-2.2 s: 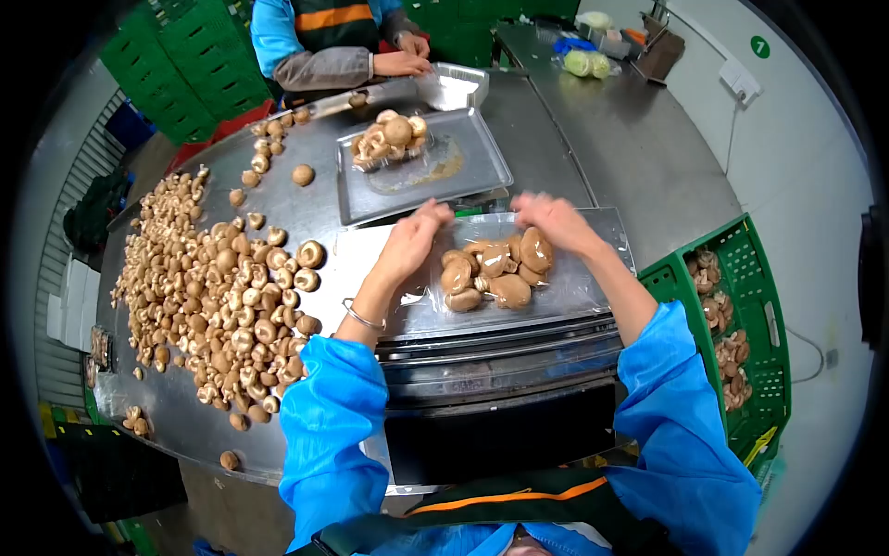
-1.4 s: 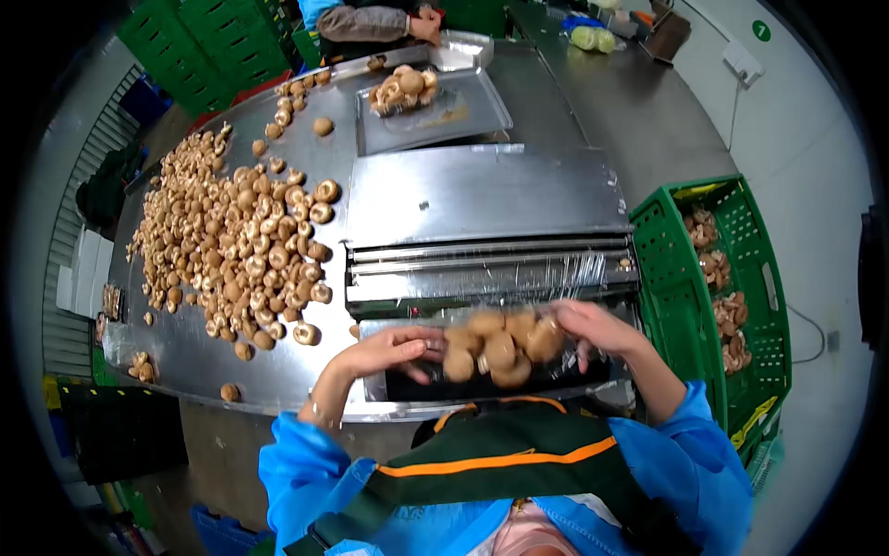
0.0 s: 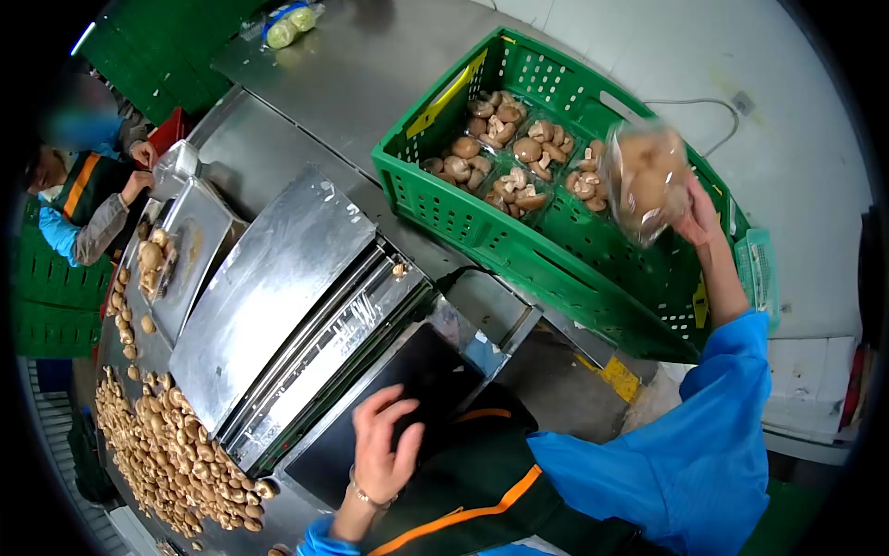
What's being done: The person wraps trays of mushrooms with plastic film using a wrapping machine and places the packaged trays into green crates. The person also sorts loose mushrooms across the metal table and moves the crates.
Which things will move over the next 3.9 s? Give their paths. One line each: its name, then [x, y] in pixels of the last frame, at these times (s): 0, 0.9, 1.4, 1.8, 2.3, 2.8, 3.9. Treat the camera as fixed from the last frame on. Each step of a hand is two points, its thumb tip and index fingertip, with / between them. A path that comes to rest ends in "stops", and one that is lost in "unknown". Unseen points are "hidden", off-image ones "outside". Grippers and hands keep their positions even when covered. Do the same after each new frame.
clear tray of mushrooms: [154, 260] [154, 260] [158, 269] [242, 322] [242, 322] [236, 314] [358, 424]
clear plastic wrapping film: [326, 347] [326, 347] [326, 347] [317, 363] [334, 379] [298, 304] [318, 371]
left hand: [416, 429]/[409, 409] [324, 474]/[314, 465] [319, 479]/[312, 474] [255, 472]/[238, 465] [259, 492]/[271, 509] [183, 309]/[200, 301] [285, 468]/[298, 468]
right hand: [686, 168]/[658, 161] [169, 232]/[178, 226] [193, 247]/[188, 244] [300, 290]/[305, 268] [401, 339]/[428, 347] [222, 264]/[227, 267] [412, 356]/[407, 346]

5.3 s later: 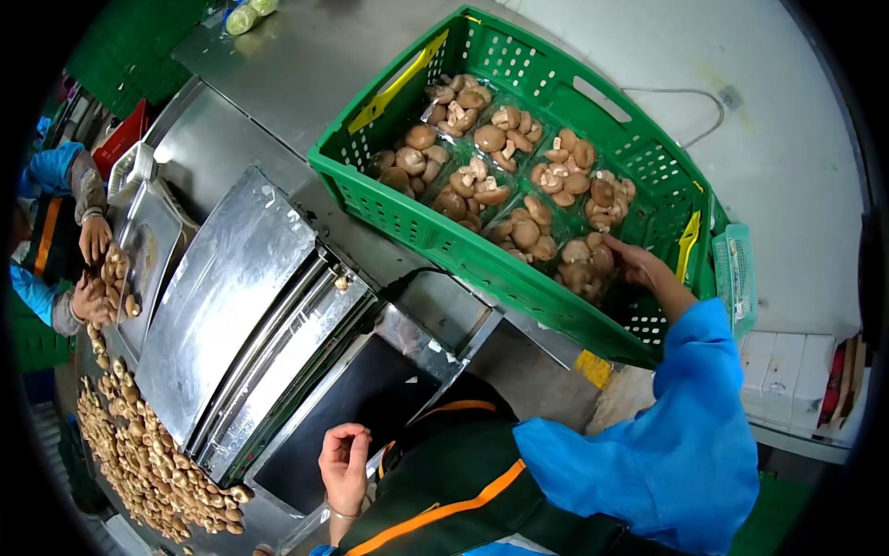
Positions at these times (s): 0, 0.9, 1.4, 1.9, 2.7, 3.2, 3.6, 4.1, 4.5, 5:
clear tray of mushrooms: [117, 282] [117, 282] [117, 282] [117, 282] [174, 342] [187, 357] [187, 357] [185, 353] [204, 440] [316, 455]
clear plastic wrapping film: [271, 354] [271, 354] [271, 354] [271, 354] [271, 354] [281, 350] [277, 432] [262, 318] [252, 386] [274, 360]
right hand: [604, 231]/[592, 245] [325, 162]/[322, 150] [123, 239]/[128, 223] [123, 251]/[131, 244] [215, 301]/[214, 298] [294, 342]/[313, 326] [320, 408]/[340, 409] [180, 286]/[183, 288] [191, 331]/[213, 343] [353, 384]/[358, 382]

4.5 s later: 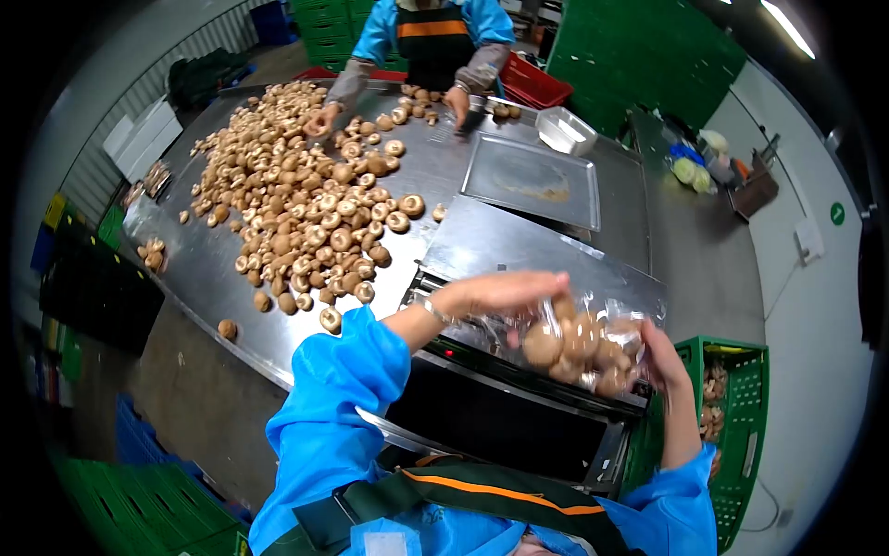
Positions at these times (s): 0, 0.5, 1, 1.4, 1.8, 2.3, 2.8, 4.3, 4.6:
clear tray of mushrooms: hidden hidden hidden hidden [675, 474] [675, 474] [675, 474] [686, 477] [714, 475]
clear tray of mushrooms: [581, 345] [521, 424] [488, 482] [520, 502] [731, 522] outside outside [653, 545] [656, 542]
left hand: [565, 280]/[565, 304] [459, 378]/[464, 391] [438, 458]/[442, 465] [515, 476]/[527, 471] [574, 483]/[584, 472] [728, 476]/[735, 477] [681, 477]/[683, 474] [664, 479]/[669, 469] [702, 467]/[711, 460]
right hand: [643, 317]/[616, 326] [593, 429]/[575, 428] [526, 487]/[514, 484] [618, 510]/[566, 480] [771, 501]/[752, 506] [683, 526]/[684, 549] [696, 533]/outside [661, 510]/[672, 496] [656, 537]/[669, 531]

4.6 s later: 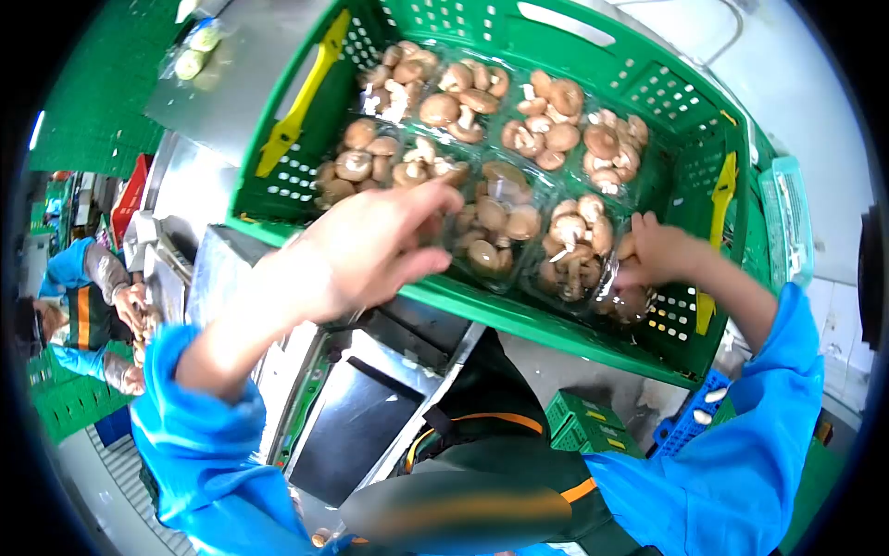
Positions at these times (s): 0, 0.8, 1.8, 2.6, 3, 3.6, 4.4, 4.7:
clear tray of mushrooms: hidden [125, 409] [144, 350] [197, 403] [204, 398] [204, 398] [264, 471] [327, 448]
clear plastic wrapping film: [290, 382] [290, 382] [290, 382] [290, 382] [285, 379] [177, 387] [260, 416] [282, 386]
left hand: [431, 287]/[445, 231] outside [339, 504]/[327, 500] [300, 520]/[290, 519] [251, 467]/[252, 474] [144, 484]/[149, 486] [220, 497]/[245, 474] [293, 483]/[306, 482]
right hand: [616, 280]/[633, 228] [137, 362]/[143, 351] [143, 314]/[149, 305] [216, 375]/[215, 355] [274, 386]/[286, 363] [99, 364]/[100, 377] [221, 454]/[245, 435] [315, 424]/[336, 416]

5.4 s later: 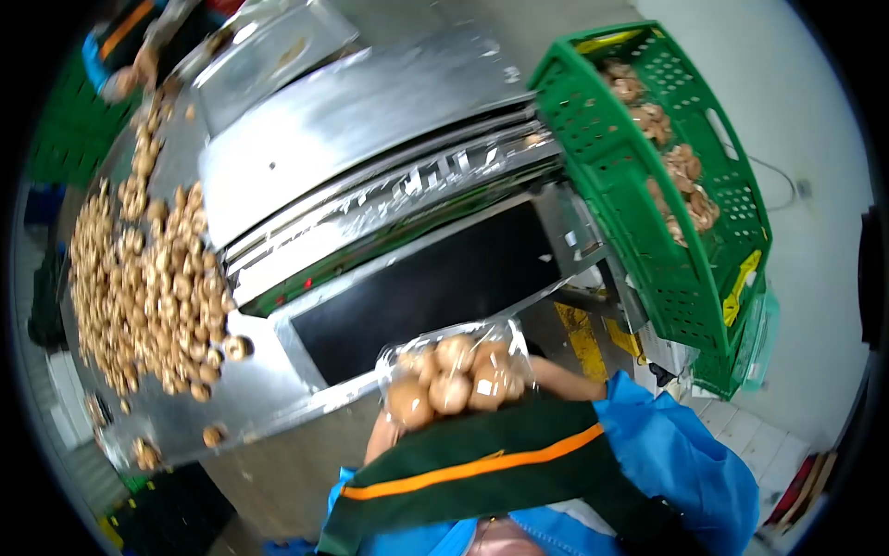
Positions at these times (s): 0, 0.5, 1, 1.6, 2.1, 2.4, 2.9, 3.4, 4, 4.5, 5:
clear tray of mushrooms: [453, 378] [747, 229] [719, 248] [715, 240] [717, 244] [717, 244] [717, 244] [717, 244] [717, 244] [717, 244] hidden
green plastic crate with yellow handles: [656, 181] [656, 181] [656, 181] [656, 181] [656, 181] [656, 181] [673, 197] [707, 343] [536, 538] [519, 537] [530, 548]
left hand: [424, 361]/[436, 368] [649, 278]/[653, 256] [606, 247]/[609, 238] [611, 246]/[616, 239] [627, 300]/[633, 296] [657, 208]/[665, 202] [619, 41]/[609, 27] [744, 117]/[734, 109] [636, 534]/[638, 528] [597, 533]/[601, 537] [659, 445]/[658, 446]
right hand: [470, 353]/[455, 360] [796, 224]/[776, 208] [743, 224]/[749, 222] [715, 224]/[730, 224] [665, 288]/[676, 264] [716, 272]/[719, 252] [753, 282]/[753, 272] [700, 447]/[707, 444] outside outside [596, 529]/[590, 534]

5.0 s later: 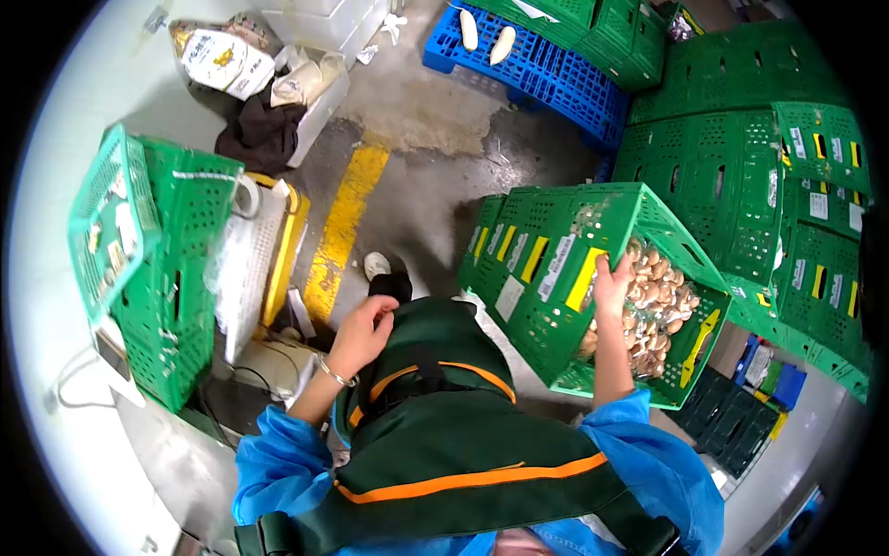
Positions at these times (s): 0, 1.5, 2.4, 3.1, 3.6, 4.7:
green plastic crate with yellow handles: [639, 299] [653, 319] [653, 319] [653, 319] [653, 319] hidden
green folding crate with labels: [535, 17] outside [588, 4] [516, 345] outside [256, 555]
left hand: [390, 317]/[393, 306] outside outside [618, 171]/[668, 338] outside outside
right hand: [600, 258]/[611, 246] [501, 91]/[490, 99] [574, 25]/[576, 34] unknown

